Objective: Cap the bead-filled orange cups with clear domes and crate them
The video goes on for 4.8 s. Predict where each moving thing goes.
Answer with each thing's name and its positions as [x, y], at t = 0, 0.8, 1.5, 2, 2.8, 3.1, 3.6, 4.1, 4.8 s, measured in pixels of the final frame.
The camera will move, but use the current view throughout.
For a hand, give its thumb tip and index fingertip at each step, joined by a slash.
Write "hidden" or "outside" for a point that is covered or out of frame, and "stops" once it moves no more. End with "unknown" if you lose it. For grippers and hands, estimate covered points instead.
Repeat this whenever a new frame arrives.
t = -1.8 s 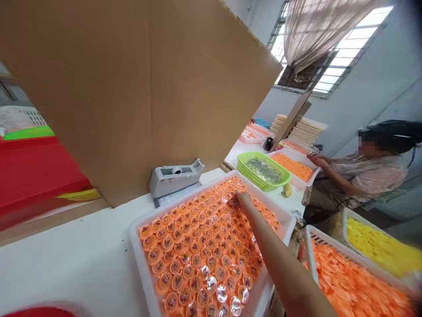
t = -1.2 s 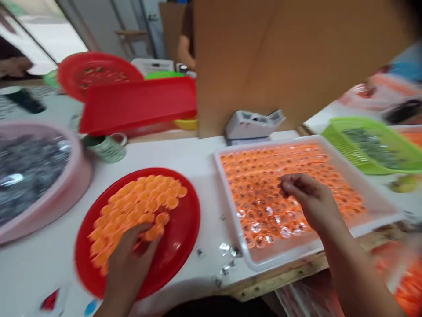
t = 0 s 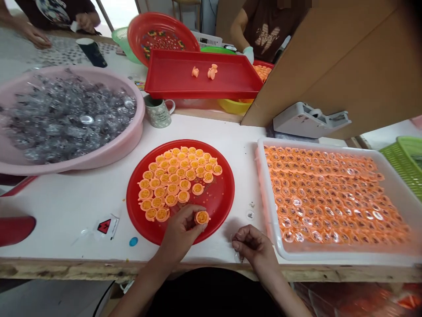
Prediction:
bead-filled orange cup: [202, 217] [211, 216] [213, 215] [212, 214] [214, 209] [215, 211] [222, 213] [222, 214] [222, 210]
clear plastic dome: [237, 246] [224, 225] [224, 222] [227, 219] [227, 218] [226, 217] [223, 214] [223, 213] [222, 206]
left hand: [206, 221]/[207, 212] [214, 220]/[216, 212] [219, 219]/[218, 212] [218, 219]/[215, 212] [220, 216]/[218, 208] [221, 217]/[218, 208] [223, 219]/[227, 208] [224, 218]/[227, 210] [223, 215]/[225, 204]
right hand: [233, 242]/[238, 242] [227, 221]/[225, 220] [227, 219]/[225, 216] [229, 215]/[229, 213] [228, 214]/[231, 213] [228, 215]/[231, 213] [226, 213]/[227, 214] [226, 214]/[226, 215] [229, 216]/[225, 214]

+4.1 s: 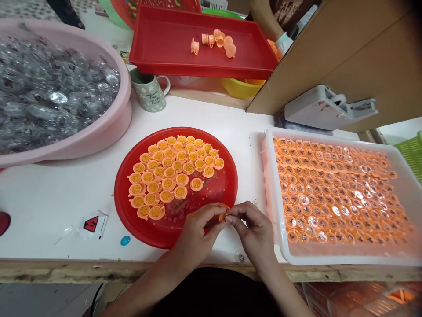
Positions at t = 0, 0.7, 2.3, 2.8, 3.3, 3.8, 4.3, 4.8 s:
bead-filled orange cup: [196, 184] [196, 184] hidden hidden [197, 192] [181, 217] [195, 220] [202, 215]
right hand: [228, 215]/[228, 217] [232, 220]/[228, 219] outside outside [327, 210]/[325, 205] [208, 198]/[202, 192] [215, 197]/[207, 197] [209, 211]/[200, 213]

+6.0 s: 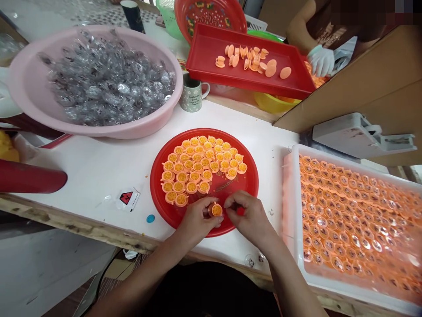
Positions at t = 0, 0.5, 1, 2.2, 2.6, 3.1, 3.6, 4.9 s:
bead-filled orange cup: [216, 210] [219, 210] [225, 211] [232, 214] [230, 213] [231, 212] [233, 214] [245, 211]
clear plastic dome: hidden hidden hidden [257, 227] [253, 223] [250, 222] [245, 221] [245, 206]
left hand: [221, 218]/[221, 203] [226, 213]/[223, 204] [233, 207]/[230, 203] [243, 218]/[240, 208] [239, 217]/[237, 205] [240, 216]/[238, 206] [241, 224]/[242, 208] [239, 215]/[247, 206]
right hand: [232, 210]/[224, 212] [270, 209]/[262, 205] [258, 237]/[250, 225] [261, 222]/[257, 215] [259, 220]/[256, 213] [254, 220]/[252, 213] [247, 219]/[247, 216] [249, 217]/[250, 205]

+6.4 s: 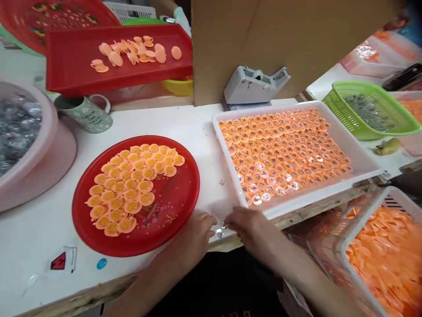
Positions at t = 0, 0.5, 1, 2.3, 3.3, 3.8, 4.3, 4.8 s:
bead-filled orange cup: [145, 186] [140, 191] [150, 190] [169, 214] [174, 219] [176, 221] [258, 153] hidden
clear plastic dome: hidden hidden hidden [182, 216] [174, 214] [175, 216] [256, 151] hidden
left hand: [212, 231]/[220, 231] [143, 192]/[138, 187] [151, 192]/[152, 192] [172, 220]/[174, 208] [175, 225]/[178, 214] [174, 223]/[180, 217] [139, 198]/[142, 199] [146, 202]/[148, 199]
right hand: [236, 221]/[228, 229] [226, 230]/[218, 234] [209, 228]/[209, 233] [181, 213]/[181, 215] [184, 220]/[182, 223] [188, 223]/[183, 219] [249, 148]/[255, 153] [240, 158]/[242, 161]

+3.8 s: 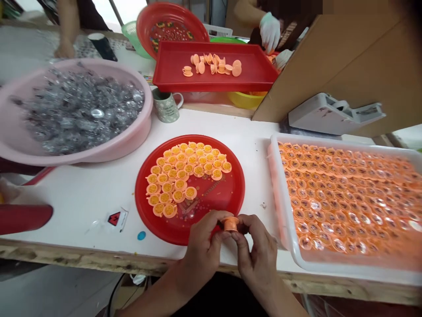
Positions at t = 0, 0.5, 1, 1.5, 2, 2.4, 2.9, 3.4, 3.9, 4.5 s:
bead-filled orange cup: [230, 225] [332, 187] hidden hidden hidden hidden hidden hidden hidden hidden
bead-filled orange cup: [191, 193] [193, 188] [196, 190] [212, 203] [219, 209] [220, 208] [222, 210] [224, 212] [226, 213] [229, 214]
clear plastic dome: [230, 219] [330, 184] hidden hidden hidden hidden hidden hidden hidden hidden
clear plastic dome: [243, 257] [243, 257] [243, 257] [243, 244] [242, 230] [241, 228] [238, 224] [236, 221] [232, 217] [228, 210]
left hand: [230, 227]/[238, 223] [193, 187]/[193, 188] [196, 192]/[195, 190] [213, 204]/[218, 196] [224, 214]/[223, 205] [225, 213]/[226, 201] [226, 215]/[228, 202] [225, 218]/[228, 205] [231, 221]/[236, 209] [231, 219]/[235, 203]
right hand: [240, 232]/[236, 226] [323, 178]/[324, 185] [305, 184]/[305, 188] [251, 259]/[243, 262] [245, 231]/[244, 230] [243, 225]/[238, 220] [238, 220]/[238, 215] [238, 218]/[238, 211] [232, 217]/[234, 217] [237, 216]/[235, 218]

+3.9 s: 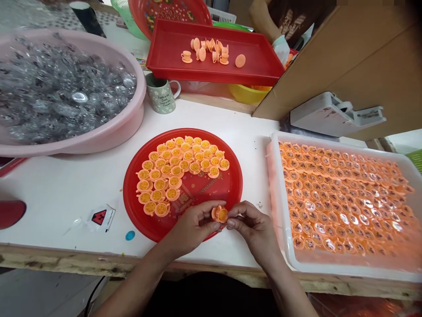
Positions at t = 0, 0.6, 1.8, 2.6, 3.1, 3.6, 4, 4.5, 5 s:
bead-filled orange cup: [221, 214] [224, 213] [236, 216] hidden hidden hidden hidden hidden hidden
bead-filled orange cup: [162, 208] [162, 208] [162, 208] [195, 211] [213, 213] [215, 215] [220, 218] [229, 218] [230, 217]
clear plastic dome: [227, 217] [222, 210] [234, 214] hidden hidden hidden hidden hidden hidden
clear plastic dome: hidden hidden hidden hidden hidden [240, 235] [233, 227] [232, 218] [232, 214]
left hand: [226, 224]/[232, 211] [226, 223]/[232, 205] [194, 222]/[197, 207] unknown
right hand: [227, 220]/[230, 219] [232, 219]/[231, 221] [240, 216]/[238, 213] [303, 205]/[298, 207] [247, 248]/[239, 248] [242, 234]/[245, 235] [235, 229]/[239, 230] [234, 219]/[237, 221] [237, 223]/[236, 225]

